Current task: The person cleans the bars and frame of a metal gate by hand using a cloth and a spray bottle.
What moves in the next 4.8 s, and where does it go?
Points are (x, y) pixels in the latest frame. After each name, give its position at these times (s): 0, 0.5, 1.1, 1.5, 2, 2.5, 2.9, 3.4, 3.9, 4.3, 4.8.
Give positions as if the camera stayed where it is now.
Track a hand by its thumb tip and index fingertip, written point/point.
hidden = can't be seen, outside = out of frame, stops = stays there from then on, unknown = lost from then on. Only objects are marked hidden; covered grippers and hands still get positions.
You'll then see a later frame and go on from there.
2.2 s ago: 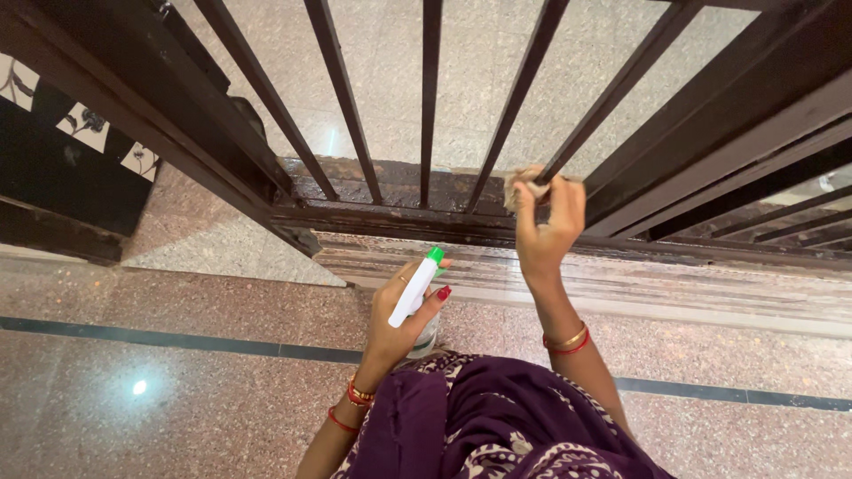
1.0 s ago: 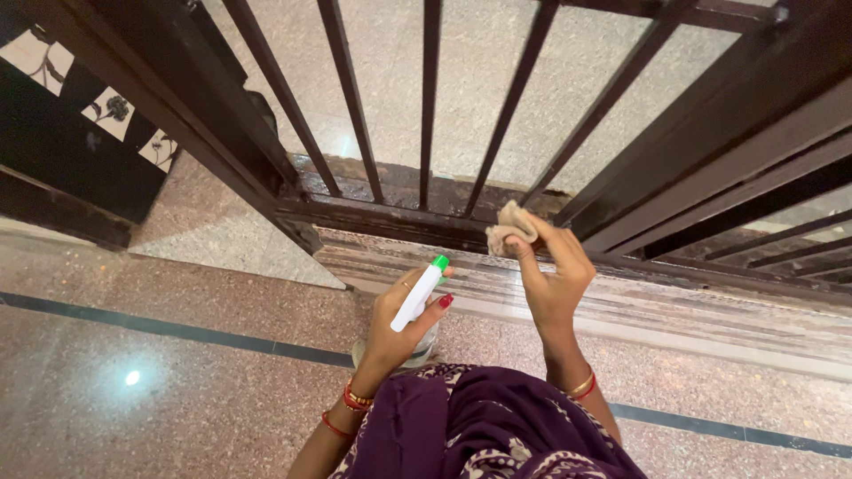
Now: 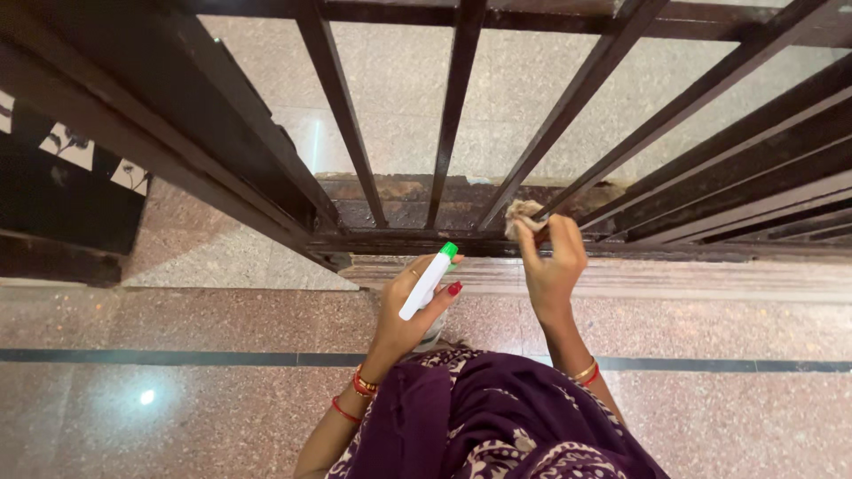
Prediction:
clear spray bottle with white and green trigger: (427, 297) (423, 295) (432, 296) (433, 294) (432, 289) (435, 288) (433, 289) (432, 298) (437, 294) (452, 301) (511, 333)
small beige cloth: (523, 218) (534, 231) (654, 140) (651, 122) (539, 227) (562, 262) (576, 198) (574, 143) (469, 211) (503, 238) (730, 172)
left hand: (457, 290)/(457, 259) (452, 291)/(454, 258) (462, 296)/(465, 264) (462, 296)/(467, 261) (461, 291)/(465, 256) (465, 292)/(471, 257) (466, 294)/(472, 260) (461, 298)/(466, 266) (463, 296)/(462, 264) (480, 301)/(481, 269) (545, 325)/(543, 282)
right hand: (522, 221)/(534, 217) (538, 239)/(550, 228) (637, 155)/(667, 135) (647, 114)/(667, 131) (535, 227)/(551, 240) (554, 264)/(570, 255) (560, 206)/(600, 186) (558, 143)/(585, 119) (463, 223)/(481, 205) (511, 250)/(518, 235) (716, 183)/(747, 171)

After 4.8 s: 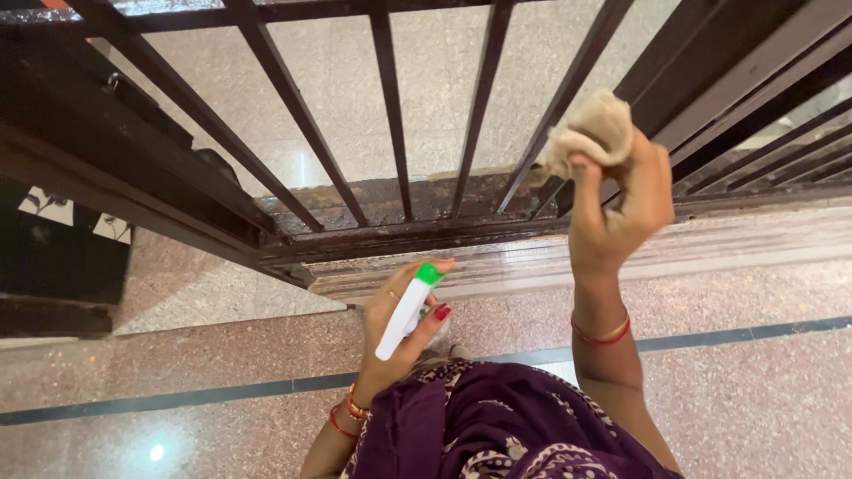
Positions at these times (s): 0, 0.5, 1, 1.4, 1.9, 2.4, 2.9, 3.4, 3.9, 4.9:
clear spray bottle with white and green trigger: (414, 319) (438, 274) (452, 275) (455, 287) (464, 266) (472, 277) (578, 277) (571, 280) (560, 285) (521, 284)
small beige cloth: (590, 133) (509, 144) (501, 230) (499, 246) (473, 211) (465, 220) (365, 174) (420, 155) (428, 114) (405, 201)
left hand: (447, 307)/(441, 265) (470, 262)/(470, 226) (486, 273)/(488, 236) (482, 282)/(490, 240) (474, 254)/(454, 210) (493, 285)/(461, 215) (414, 213)/(364, 184) (473, 212)/(455, 177) (443, 130)/(432, 126) (401, 199)/(383, 184)
right hand: (580, 146)/(605, 131) (499, 153)/(519, 144) (510, 239)/(511, 225) (509, 240)/(519, 217) (456, 316)/(478, 241) (466, 339)/(489, 231) (552, 323)/(569, 207) (550, 324)/(556, 224) (547, 335)/(533, 226) (526, 325)/(484, 243)

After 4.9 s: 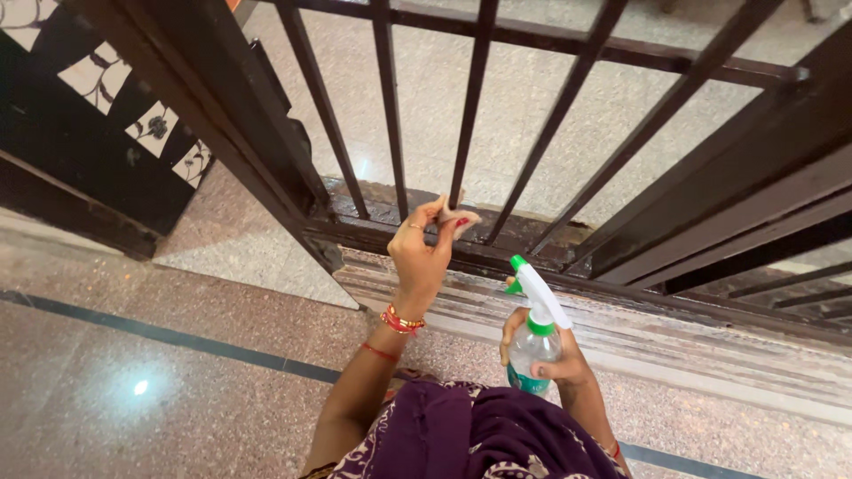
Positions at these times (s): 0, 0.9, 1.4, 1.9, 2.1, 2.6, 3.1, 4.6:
clear spray bottle with white and green trigger: (538, 330) (539, 334) (527, 327) (527, 333) (529, 332) (521, 330) (507, 305) (528, 323)
small beige cloth: (455, 217) (454, 198) (447, 211) (451, 92) (455, 125) (444, 215) (461, 186) (453, 176)
left hand: (451, 214)/(441, 195) (442, 225)/(459, 199) (413, 226)/(435, 210) (434, 136)/(460, 117) (434, 170)/(465, 148) (428, 239)/(446, 226) (439, 217)/(453, 198) (439, 209)/(453, 190)
right hand: (531, 370)/(514, 281) (528, 374)/(516, 284) (513, 368)/(502, 277) (512, 372)/(504, 283) (514, 371)/(508, 284) (509, 368)/(498, 288) (502, 347)/(481, 256) (515, 367)/(498, 278)

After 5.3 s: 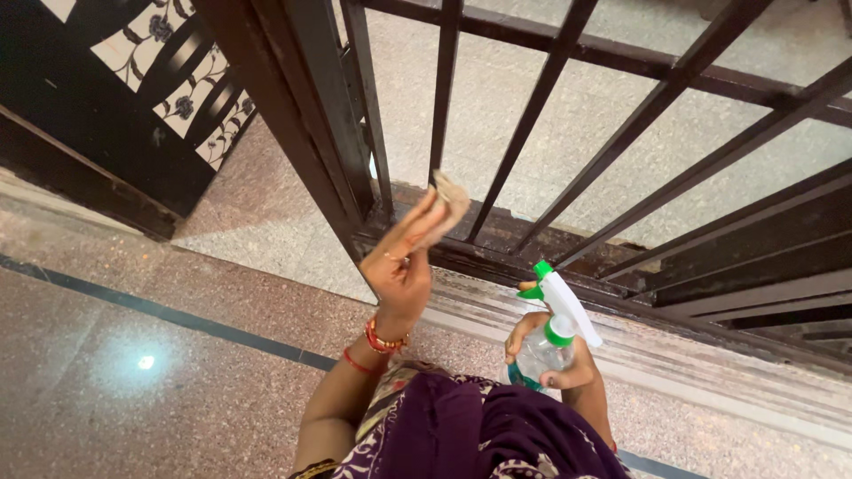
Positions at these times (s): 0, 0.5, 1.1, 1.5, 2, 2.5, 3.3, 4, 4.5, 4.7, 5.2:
clear spray bottle with white and green trigger: (554, 335) (553, 342) (561, 350) (586, 353) (619, 364) stops
small beige cloth: (447, 204) (543, 124) (490, 214) (494, 221) (590, 99) (495, 221) (471, 210) (461, 218) (461, 220) (466, 241) (504, 218)
left hand: (421, 227)/(436, 214) (503, 163)/(539, 144) (473, 237)/(495, 222) (469, 255)/(490, 231) (557, 149)/(598, 122) (474, 238)/(500, 225) (460, 225)/(468, 200) (445, 234)/(455, 211) (456, 235)/(468, 220) (464, 242)/(461, 228) (504, 238)/(514, 217)
right hand: (542, 379)/(525, 285) (535, 381)/(530, 291) (541, 386)/(542, 300) (567, 390)/(565, 299) (600, 402)/(597, 309) (597, 403)/(585, 313) (595, 404)/(590, 307) (593, 404)/(586, 310) (598, 407)/(589, 312) stops

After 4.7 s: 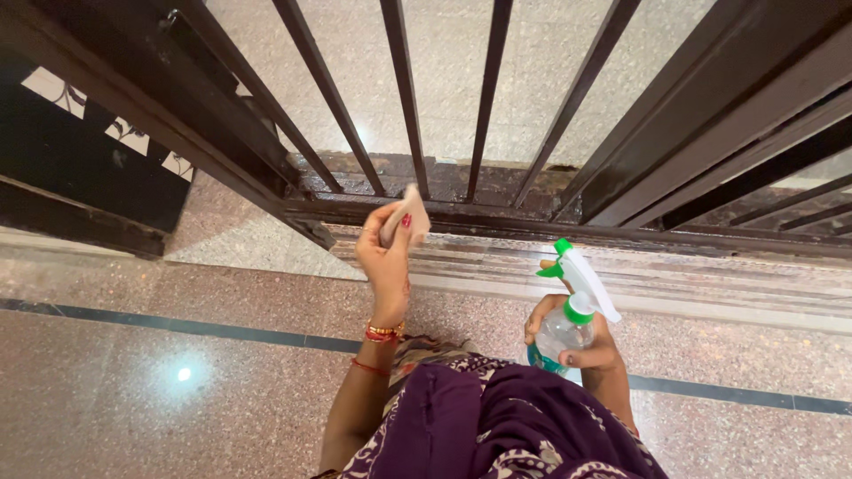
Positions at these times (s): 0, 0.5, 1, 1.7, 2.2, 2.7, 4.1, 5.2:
clear spray bottle with white and green trigger: (572, 317) (572, 313) (575, 313) (583, 320) (578, 323) (546, 320) (546, 330) (600, 337)
small beige cloth: (409, 218) (445, 186) (455, 179) (449, 189) (403, 213) (444, 203) (513, 205) (504, 244)
left hand: (407, 219)/(401, 206) (450, 206)/(454, 182) (448, 207)/(465, 180) (445, 212)/(461, 181) (392, 229)/(408, 201) (446, 220)/(458, 198) (491, 232)/(517, 216) (482, 254)/(499, 233)
right hand: (559, 362)/(544, 265) (561, 358)/(543, 262) (568, 355)/(542, 262) (579, 362)/(550, 270) (572, 364)/(550, 271) (533, 363)/(523, 269) (524, 359)/(540, 279) (575, 371)/(590, 277)

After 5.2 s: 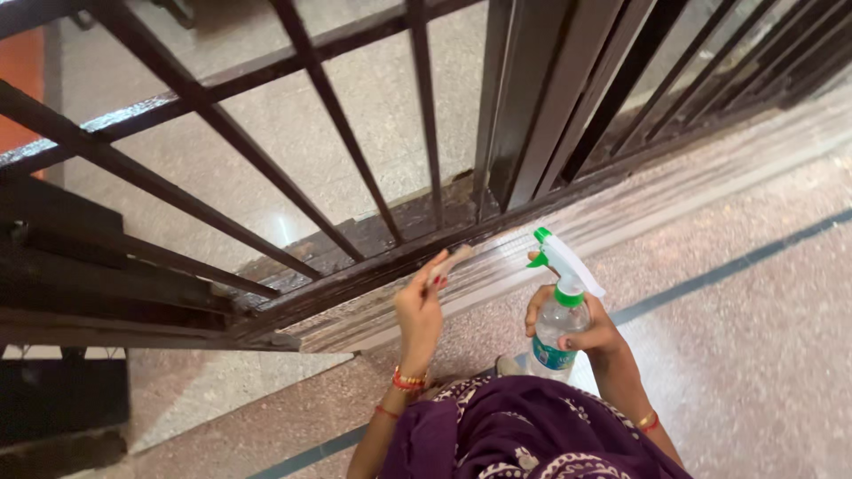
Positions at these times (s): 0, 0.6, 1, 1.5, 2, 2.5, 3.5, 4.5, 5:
clear spray bottle with white and green trigger: (564, 305) (623, 288) (610, 289) (600, 294) (603, 298) (593, 294) (603, 301) (597, 299) (596, 303)
small beige cloth: (450, 262) (370, 126) (395, 194) (408, 232) (412, 208) (412, 211) (388, 92) (411, 149) (428, 208)
left hand: (437, 281)/(441, 255) (392, 162)/(396, 127) (402, 217)/(410, 190) (416, 253)/(420, 236) (419, 225)/(418, 214) (416, 233)/(422, 220) (406, 127)/(386, 100) (421, 165)/(392, 143) (433, 213)/(419, 193)
right hand: (558, 346)/(532, 256) (625, 330)/(582, 243) (614, 329)/(566, 246) (601, 337)/(561, 249) (601, 342)/(564, 256) (595, 335)/(556, 258) (603, 342)/(566, 254) (597, 340)/(562, 256) (599, 343)/(562, 260)

